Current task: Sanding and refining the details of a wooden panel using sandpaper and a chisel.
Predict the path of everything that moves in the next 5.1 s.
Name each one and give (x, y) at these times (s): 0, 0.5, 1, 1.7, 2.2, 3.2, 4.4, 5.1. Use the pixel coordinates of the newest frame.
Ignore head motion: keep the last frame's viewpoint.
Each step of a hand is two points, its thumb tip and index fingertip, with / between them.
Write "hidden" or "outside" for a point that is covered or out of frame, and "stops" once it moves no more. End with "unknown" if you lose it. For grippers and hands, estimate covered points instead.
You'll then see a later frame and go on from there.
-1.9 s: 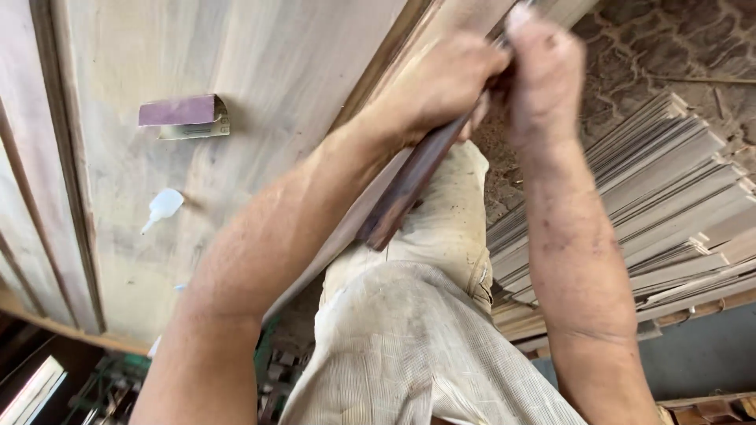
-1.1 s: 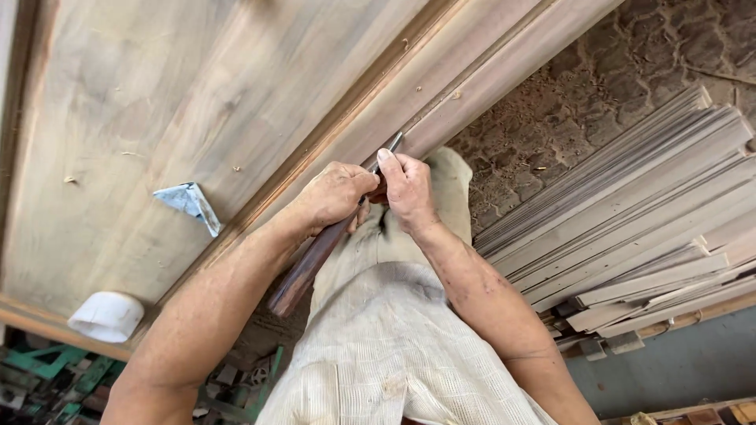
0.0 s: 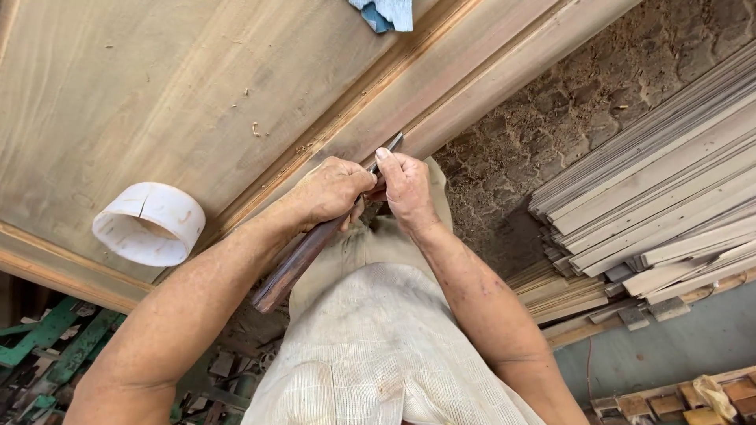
chisel with long dark wooden handle: (324, 233) (262, 277) (192, 333) (179, 371) (340, 224) outside stops
left hand: (371, 178)/(366, 202) (292, 245)/(288, 265) (210, 308)/(205, 324) (187, 362)/(189, 363) (365, 231)/(362, 219) outside outside unknown
right hand: (383, 151)/(375, 175) (307, 214)/(305, 234) (224, 281)/(225, 296) (248, 308)/(256, 297) (501, 258)/(497, 257) unknown

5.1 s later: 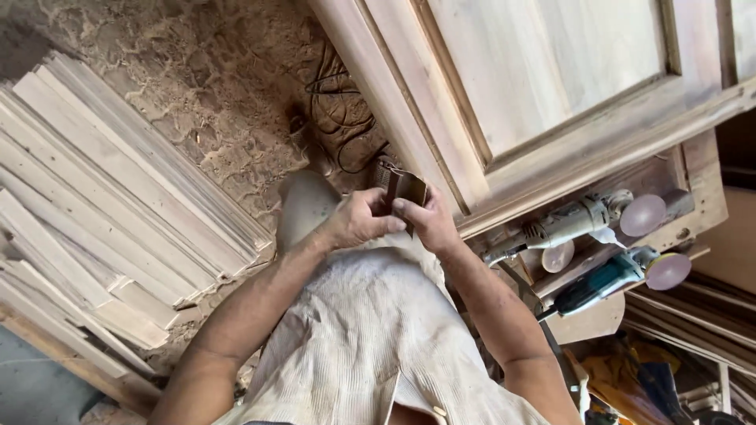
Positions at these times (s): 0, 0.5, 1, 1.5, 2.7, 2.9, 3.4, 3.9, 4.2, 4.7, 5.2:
folded purple sandpaper: (405, 194) (440, 179) (462, 204) (392, 31) outside outside outside outside outside outside outside
left hand: (399, 213)/(392, 204) (427, 204)/(426, 201) (352, 192)/(339, 202) (332, 182)/(322, 196) outside outside outside outside outside outside unknown
right hand: (394, 202)/(392, 184) (438, 158)/(444, 163) (452, 175)/(460, 181) (374, 18)/(382, 28) outside outside outside unknown

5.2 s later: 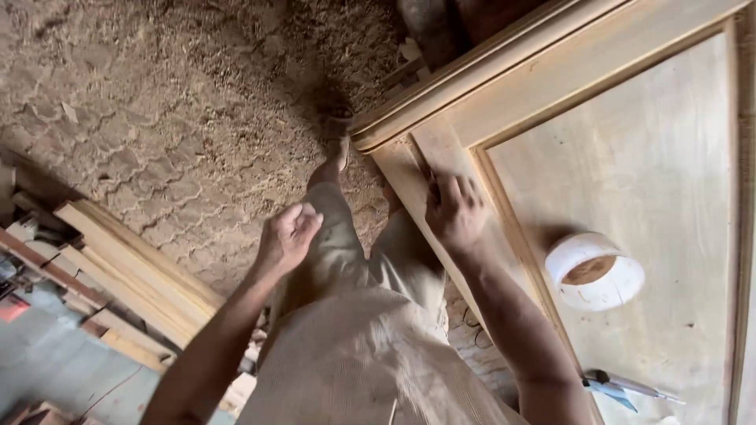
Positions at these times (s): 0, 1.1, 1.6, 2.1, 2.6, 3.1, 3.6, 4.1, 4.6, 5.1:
folded purple sandpaper: (432, 189) (441, 194) (413, 138) (503, 267) (450, 196) (441, 191) (405, 135) (522, 309) (500, 287) (409, 178)
left hand: (316, 209)/(312, 215) (416, 53)/(402, 78) (411, 54)/(406, 64) (412, 47)/(393, 81) (412, 46)/(392, 79) (413, 49)/(402, 69) (400, 66)/(386, 63) (388, 49)/(367, 41) (377, 46)/(353, 18) (374, 48)/(371, 33)
right hand: (433, 180)/(435, 170) (441, 179)/(444, 177) (427, 153)/(429, 142) (494, 261)/(501, 264) (451, 188)/(453, 187) (440, 180)/(445, 183) (412, 156)/(426, 140) (513, 295)/(516, 298) (498, 282)/(503, 283) (444, 211)/(449, 189)

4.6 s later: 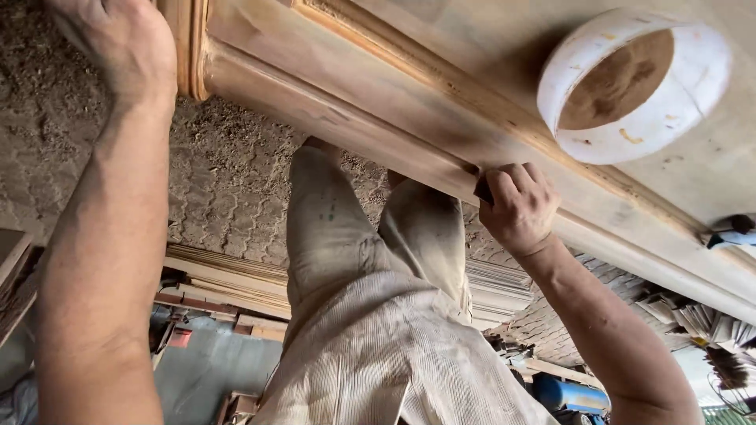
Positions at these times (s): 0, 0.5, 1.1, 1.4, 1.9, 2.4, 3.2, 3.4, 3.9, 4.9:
chisel with long dark wooden handle: (742, 223) (742, 223) (742, 223) (742, 223) outside (673, 237) (336, 322) (360, 319) (355, 313) (384, 250)
folded purple sandpaper: (484, 188) (298, 110) (623, 341) (604, 272) (669, 179) stops
left hand: outside outside outside (223, 113)/(167, 99) (419, 251)/(411, 245) (460, 303)/(437, 279) (435, 320)/(437, 258) (438, 289)/(424, 255) (453, 273)/(425, 267) (504, 241)/(501, 223)
right hand: (483, 182)/(487, 181) (358, 128)/(343, 96) (616, 328)/(632, 327) (643, 281)/(633, 268) outside unknown

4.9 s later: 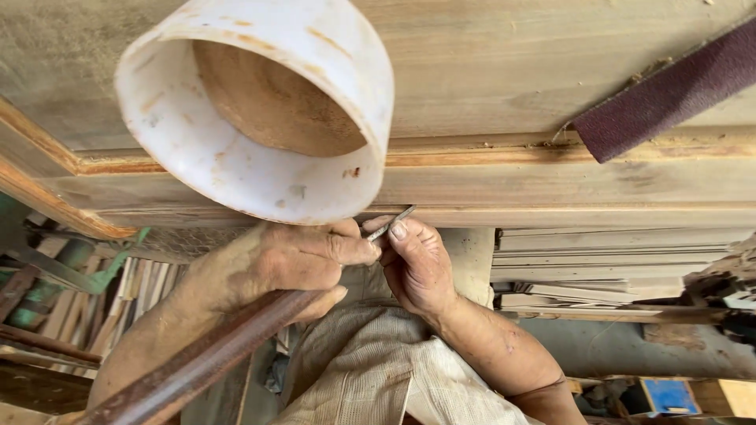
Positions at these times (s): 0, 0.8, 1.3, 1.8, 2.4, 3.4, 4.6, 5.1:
chisel with long dark wooden handle: (250, 327) (114, 288) (23, 299) (89, 385) (142, 367) (169, 332) (337, 319) (231, 328)
left hand: (345, 302)/(314, 290) (208, 273)/(198, 262) (108, 284)/(107, 271) (78, 358)/(62, 347) (76, 309)/(62, 307) (86, 261)/(82, 279) (281, 267)/(269, 286) (157, 275)/(145, 279)
right hand: (399, 230)/(375, 230) (281, 218)/(255, 224) (183, 219)/(160, 223) (148, 253)/(134, 265) (117, 240)/(113, 256) (88, 233)/(91, 267) (250, 232)/(262, 256) (158, 241)/(167, 263)

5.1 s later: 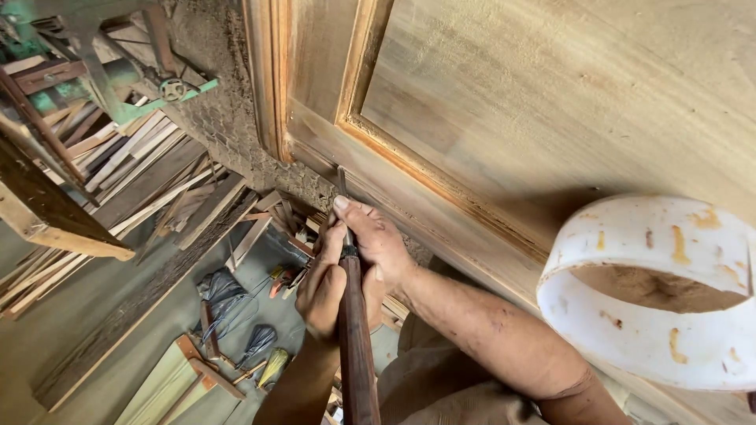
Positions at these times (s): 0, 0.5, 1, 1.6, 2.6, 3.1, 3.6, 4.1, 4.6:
chisel with long dark wooden handle: (353, 313) (371, 322) (494, 406) outside outside outside outside outside outside
left hand: (375, 268)/(350, 255) (394, 273)/(368, 262) (522, 361)/(489, 361) outside outside outside outside outside outside
right hand: (339, 206)/(334, 227) (349, 211)/(348, 235) (450, 278)/(449, 300) (544, 336)/(544, 370) (635, 402)/outside outside outside outside outside

